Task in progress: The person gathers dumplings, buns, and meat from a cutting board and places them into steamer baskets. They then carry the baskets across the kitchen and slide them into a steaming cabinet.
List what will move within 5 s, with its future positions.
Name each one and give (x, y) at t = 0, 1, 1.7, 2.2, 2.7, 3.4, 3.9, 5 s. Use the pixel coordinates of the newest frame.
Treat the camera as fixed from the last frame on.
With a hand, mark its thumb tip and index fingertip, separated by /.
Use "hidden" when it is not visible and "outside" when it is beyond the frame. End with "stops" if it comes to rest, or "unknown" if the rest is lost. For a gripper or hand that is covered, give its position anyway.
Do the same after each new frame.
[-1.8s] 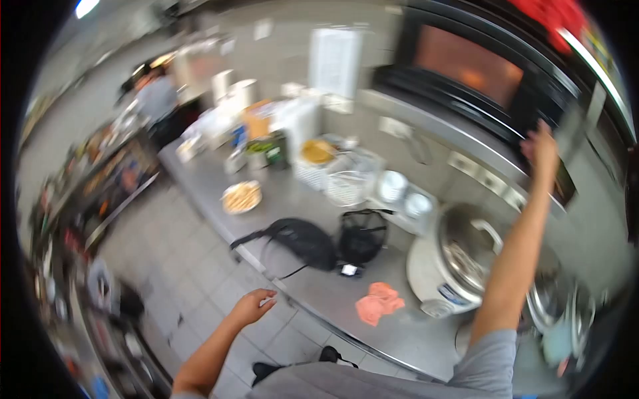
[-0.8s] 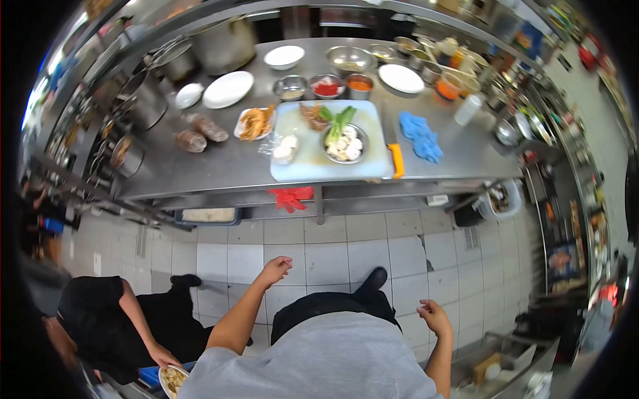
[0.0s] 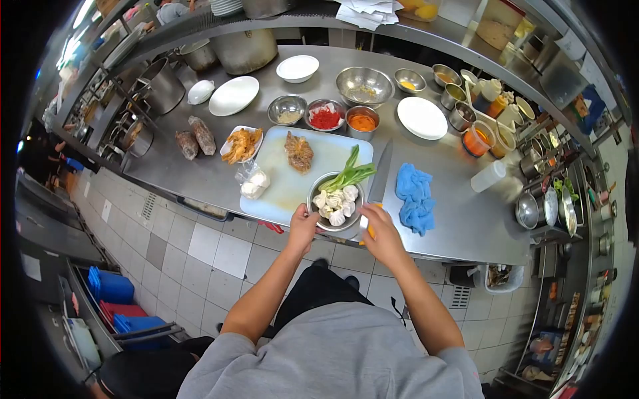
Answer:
steel bowl of greens and mushrooms: (335, 201) (289, 185) (297, 172) (364, 169) (391, 171) (407, 139) hidden (402, 74)
white dumpling: (337, 217) (328, 183) (351, 170) (315, 193) stops
left hand: (317, 213)/(316, 210) (276, 200)/(274, 196) (282, 187)/(279, 189) (343, 179)/(338, 180) (372, 181)/(368, 182) (394, 145)/(391, 147) (391, 192)/(394, 188) (359, 193)/(360, 193)
right hand: (366, 231)/(362, 211) (333, 181)/(335, 170) (346, 175)/(348, 161) (403, 126)/(403, 120) (396, 85)/(399, 81) (422, 148)/(415, 150) (411, 63)/(408, 62) (414, 70)/(411, 75)

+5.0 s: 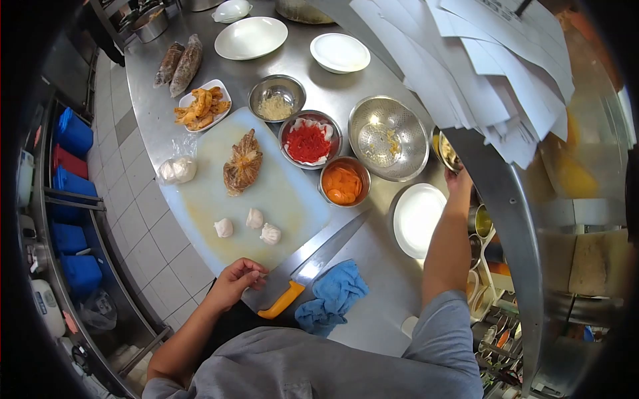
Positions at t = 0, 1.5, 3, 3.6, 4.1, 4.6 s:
steel bowl of greens and mushrooms: (448, 152) (457, 178) stops
white dumpling: (224, 228) (224, 228) (254, 228) stops
left hand: (256, 274)/(260, 271) (190, 230)/(191, 223) (169, 203)/(168, 179) (80, 135)/(74, 128) unknown
right hand: (464, 159)/(457, 160) (326, 302)/(323, 298) (242, 237)/(272, 231) (250, 263)/(264, 252) (231, 260)/(244, 248) (161, 134)/(171, 131)

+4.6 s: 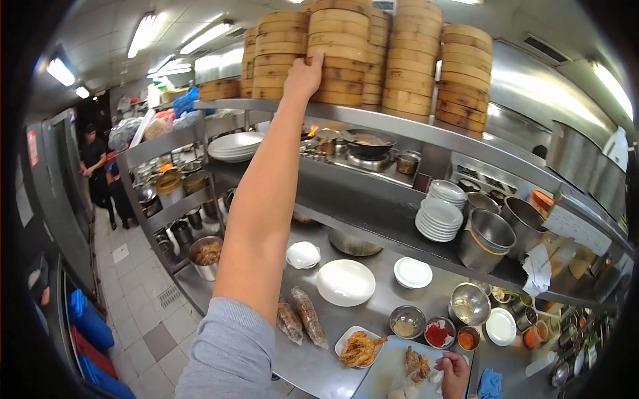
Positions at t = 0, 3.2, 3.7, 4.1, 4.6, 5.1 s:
light bamboo steamer basket: hidden hidden outside (506, 384) outside outside
tan bamboo steamer basket: hidden (286, 297) (443, 380) (496, 398) (517, 385) (519, 373)
dark bamboo steamer basket: hidden (284, 335) outside outside outside (498, 376)
left hand: (317, 52)/(305, 64) (261, 344)/(281, 304) outside/(429, 374) outside/(492, 391) outside/(517, 386) (514, 389)/(521, 379)
right hand: (448, 359)/(445, 357) (605, 131)/(607, 95) outside (494, 396)/(501, 390) outside outside

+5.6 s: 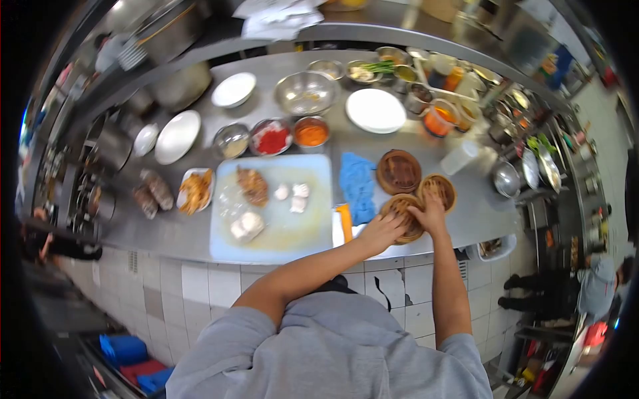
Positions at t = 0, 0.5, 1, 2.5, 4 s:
left hand: (398, 241)/(407, 228) (208, 187)/(206, 179) (149, 17)/outside (285, 161)/(286, 154) (381, 188)/(385, 187)
right hand: (415, 204)/(423, 191) (401, 236)/(401, 230) (326, 215)/(326, 209) (406, 210)/(412, 200) (390, 190)/(387, 191)

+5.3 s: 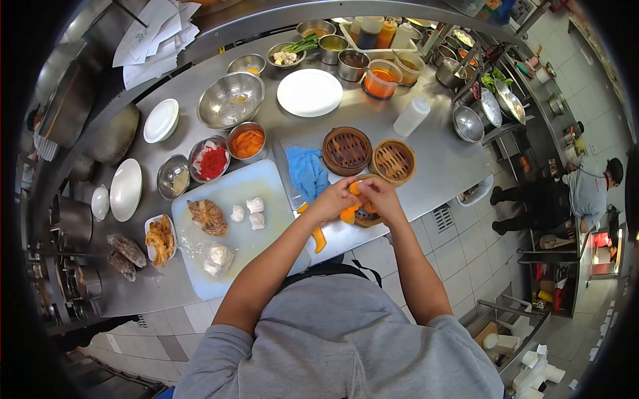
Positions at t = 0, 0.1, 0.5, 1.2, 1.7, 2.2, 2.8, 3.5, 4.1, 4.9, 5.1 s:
white dumpling: (257, 221) (257, 221) (257, 221) (257, 221) (257, 221) (257, 221) (257, 221) (257, 221) (257, 221) (311, 222) (371, 205)
white dumpling: (238, 213) (238, 213) (238, 213) (238, 213) (238, 213) (238, 213) (245, 214) (373, 189) stops
white dumpling: (255, 205) (255, 205) (255, 205) (255, 205) (255, 205) (255, 205) (255, 205) (278, 207) (364, 196) stops
orange carrot slices: (354, 201) (362, 199) (366, 199) stops
small white plate: hidden hidden hidden (34, 143) hidden (329, 187) (346, 147) stops
left hand: (357, 198)/(358, 182) (353, 199)/(355, 185) (261, 153)/(261, 139) unknown
right hand: (357, 190)/(357, 191) (372, 181)/(372, 181) (372, 184)/(377, 180) (341, 185)/(343, 181) (315, 216)/(315, 211) (337, 192)/(339, 169) (276, 204)/(268, 187) (371, 194)/(375, 183) (380, 189)/(377, 183) (306, 229)/(310, 214) (370, 210)/(374, 200)

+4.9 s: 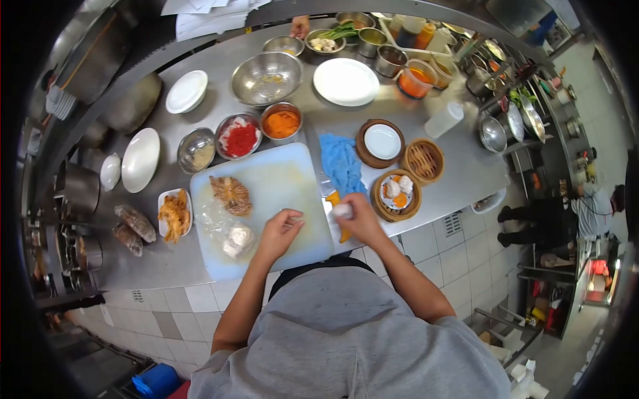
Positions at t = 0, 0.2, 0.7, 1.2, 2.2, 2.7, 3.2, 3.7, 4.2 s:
white dumpling: (342, 210) (401, 201) (398, 203) stops
white buns: (238, 240) (239, 238) (242, 233) (329, 196) (443, 156) (451, 150) (441, 153) (441, 157) (430, 156)
clear plastic wrap: (228, 234) (228, 234) (232, 231) (321, 193) (445, 149) (473, 141) (446, 188) (440, 193) (433, 198)
left hand: (303, 225)/(299, 219) (266, 216)/(260, 208) (241, 241)/(213, 219) (326, 208)/(309, 184) (438, 139)/(432, 138) (448, 130)/(446, 124) (424, 160)/(434, 142) (425, 157)/(434, 142) (420, 150)/(422, 147)
right hand: (338, 217)/(344, 202) (400, 205)/(405, 195) (382, 196)/(383, 187) (326, 211)/(323, 194) (457, 155)/(457, 154) (494, 142)/(493, 141) (439, 169)/(448, 147) (438, 178)/(448, 156) (429, 168)/(433, 156)

